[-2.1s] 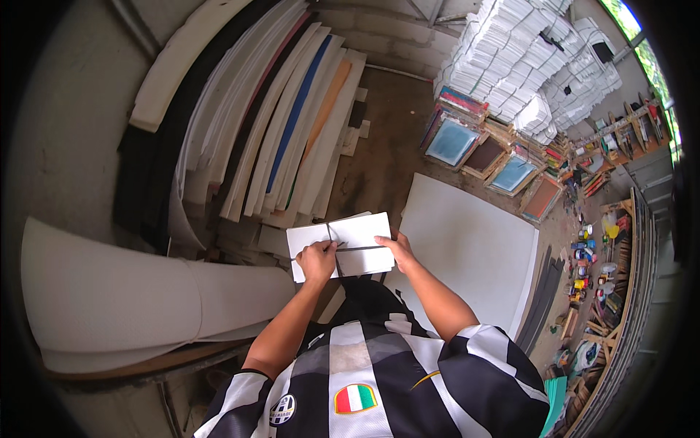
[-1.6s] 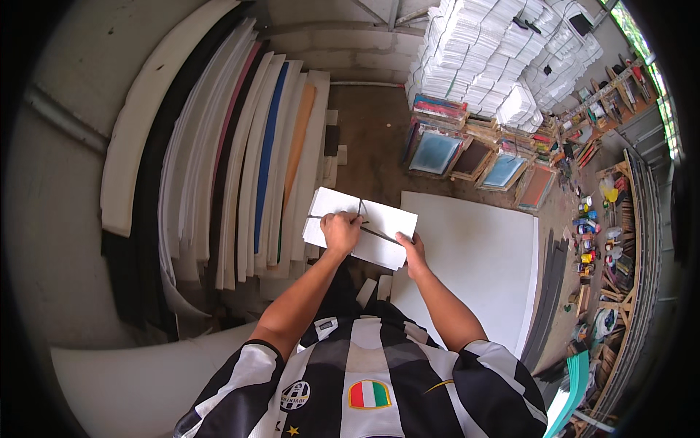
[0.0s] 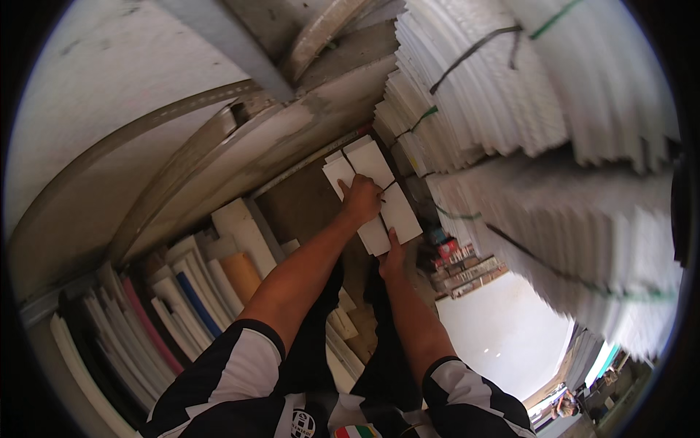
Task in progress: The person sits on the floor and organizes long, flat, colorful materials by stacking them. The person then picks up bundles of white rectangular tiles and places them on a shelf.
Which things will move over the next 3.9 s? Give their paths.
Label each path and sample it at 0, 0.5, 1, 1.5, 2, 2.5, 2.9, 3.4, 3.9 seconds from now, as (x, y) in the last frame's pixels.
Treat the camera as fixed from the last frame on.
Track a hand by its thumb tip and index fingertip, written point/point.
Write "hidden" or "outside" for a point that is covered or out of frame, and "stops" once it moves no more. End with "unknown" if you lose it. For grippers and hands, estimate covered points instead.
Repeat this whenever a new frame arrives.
tied bundle of white sheets: (372, 195) (372, 160) (370, 157) (365, 150) (367, 161) stops
left hand: (375, 198)/(381, 198) (379, 163)/(381, 162) (332, 156)/(344, 165) (330, 149)/(350, 150) (336, 158)/(360, 159) (342, 160)/(367, 160) (348, 167)/(353, 180) (389, 220)/(393, 225) (466, 302)/(461, 310)
right hand: (392, 229)/(398, 225) (391, 188)/(393, 188) (411, 182)/(394, 176) (373, 163)/(399, 151) (365, 178)/(385, 155) (382, 182)/(409, 183) (378, 186)/(404, 179) (389, 243)/(414, 230) (462, 323)/(479, 317)

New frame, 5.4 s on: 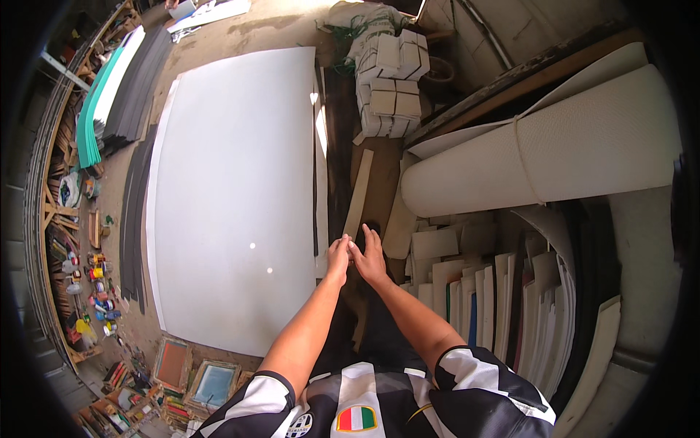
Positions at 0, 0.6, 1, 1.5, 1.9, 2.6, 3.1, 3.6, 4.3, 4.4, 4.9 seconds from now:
tied bundle of white sheets: (412, 55) (412, 55) (412, 55) (412, 55) (412, 55) (412, 55) (412, 55) (410, 54) (409, 63) (410, 71) (414, 149)
narrow untied white sheet stack: (387, 51) (387, 51) (387, 51) (387, 51) (387, 56) (387, 98) (390, 90) stops
left hand: (345, 234)/(352, 238) (385, 133)/(388, 143) (391, 93)/(392, 103) (382, 74)/(370, 76) (381, 74)/(368, 78) (361, 101)/(355, 115) (406, 46)/(398, 37) (412, 44)/(404, 36) (407, 56)/(402, 51) (406, 62)/(397, 60) (419, 134)/(416, 127)
right hand: (351, 244)/(367, 225) (387, 142)/(402, 133) (390, 103)/(409, 98) (402, 75)/(424, 79) (402, 85)/(409, 97) (402, 116)/(408, 113) (419, 79)/(415, 94) (411, 75)/(412, 88) (421, 89)/(425, 102) (419, 97)/(423, 111) (406, 186)/(403, 202)

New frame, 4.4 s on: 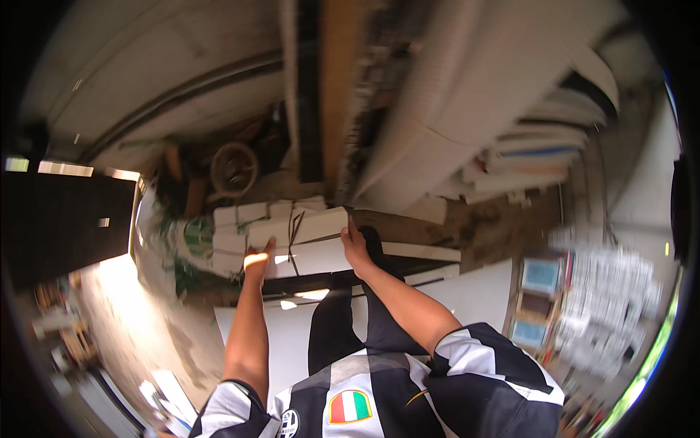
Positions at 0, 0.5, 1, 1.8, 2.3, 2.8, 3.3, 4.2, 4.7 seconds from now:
tied bundle of white sheets: (299, 242) (417, 240) (514, 244) (568, 224) (575, 220) (576, 218) (562, 217) (559, 215) (554, 215)
left hand: (272, 240)/(257, 243) (391, 230)/(366, 225) (510, 224)/(494, 206) (575, 212)/(571, 202) (580, 211)/(578, 204) (581, 214)/(580, 211) (566, 216)/(564, 214) (564, 210)/(567, 204) (563, 208)/(556, 212)
right hand: (339, 229)/(346, 217) (447, 244)/(448, 238) (517, 265)/(511, 262) (556, 249)/(547, 249) (563, 238)/(555, 239) (565, 224)/(556, 231) (552, 218)/(545, 225) (552, 218)/(546, 224) (539, 244)/(533, 241)

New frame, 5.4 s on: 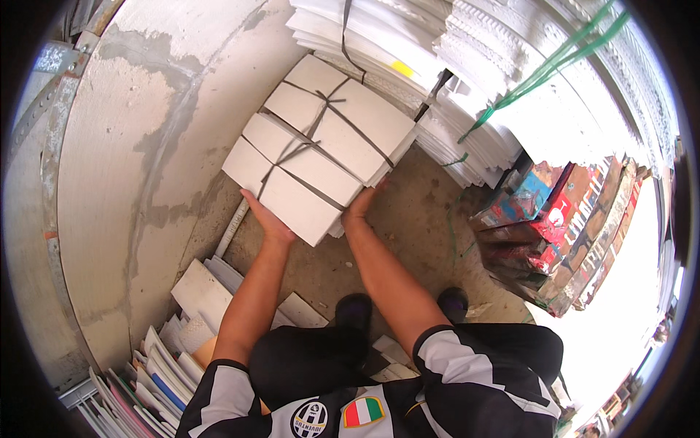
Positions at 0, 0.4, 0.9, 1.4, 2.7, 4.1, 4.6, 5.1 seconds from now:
left hand: (246, 187)/(275, 171) (245, 193)/(277, 178) (245, 189)/(280, 176) (310, 215)/(315, 221) (581, 433)/(572, 434) outside outside (548, 432)/(556, 421)
right hand: (388, 181)/(386, 179) (404, 150)/(395, 154) (410, 151)/(398, 158) (426, 229)/(423, 219) unknown

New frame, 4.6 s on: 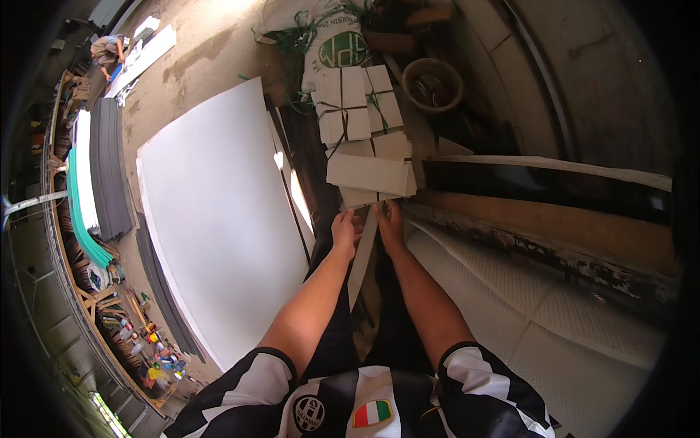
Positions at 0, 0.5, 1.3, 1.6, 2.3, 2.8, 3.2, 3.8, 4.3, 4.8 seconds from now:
narrow untied white sheet stack: (370, 174) (364, 178) (371, 196) (352, 213) (288, 226) (279, 225) stops
tied bundle of white sheets: (371, 186) (369, 177) (370, 188) (351, 200) (283, 218) (269, 217) (263, 219) stops
tied bundle of white sheets: (341, 105) (341, 105) (341, 105) (341, 105) (341, 105) (341, 105) (344, 110) (321, 137) (344, 161) (349, 164)
left hand: (352, 208)/(353, 211) (336, 178)/(317, 175) (349, 200)/(344, 201) (328, 220)/(326, 219) (278, 244)/(278, 246) (284, 221)/(276, 228) (346, 137)/(336, 136) (334, 190)/(325, 184) (320, 162)/(341, 171) (327, 136)/(314, 134)
right hand: (374, 207)/(388, 199) (386, 188)/(406, 191) (390, 196)/(399, 189) (371, 212)/(379, 204) (300, 214)/(307, 194) (297, 201)/(303, 183) (364, 122)/(385, 124) (350, 154)/(356, 142) (373, 167)/(379, 154) (377, 175)/(394, 182)

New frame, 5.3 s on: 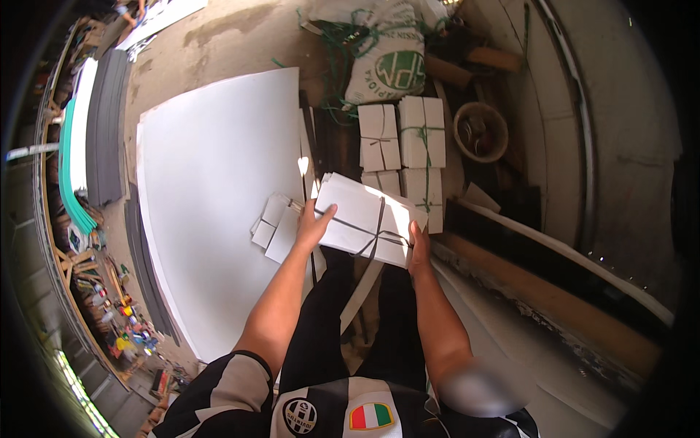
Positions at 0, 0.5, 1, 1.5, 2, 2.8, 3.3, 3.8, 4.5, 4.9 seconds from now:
tied bundle of white sheets: (366, 220) (333, 253) (312, 324) (315, 365) (331, 405) (357, 430) outside (379, 431) (376, 422) (376, 422)
left hand: (334, 210)/(317, 200) (301, 265)/(297, 266) (299, 345)/(294, 339) (316, 388)/(319, 381) (340, 420)/(347, 414) outside/(371, 435) outside outside/(379, 437) (373, 429)/(375, 426) (379, 428)/(387, 422)
right hand: (413, 224)/(412, 218) (367, 217)/(371, 211) (307, 290)/(311, 276) (291, 348)/(295, 330) (306, 397)/(309, 386) (338, 425)/(339, 416) (356, 437)/(356, 431) (376, 426)/(378, 421) (373, 418)/(373, 412) (361, 410)/(366, 402)

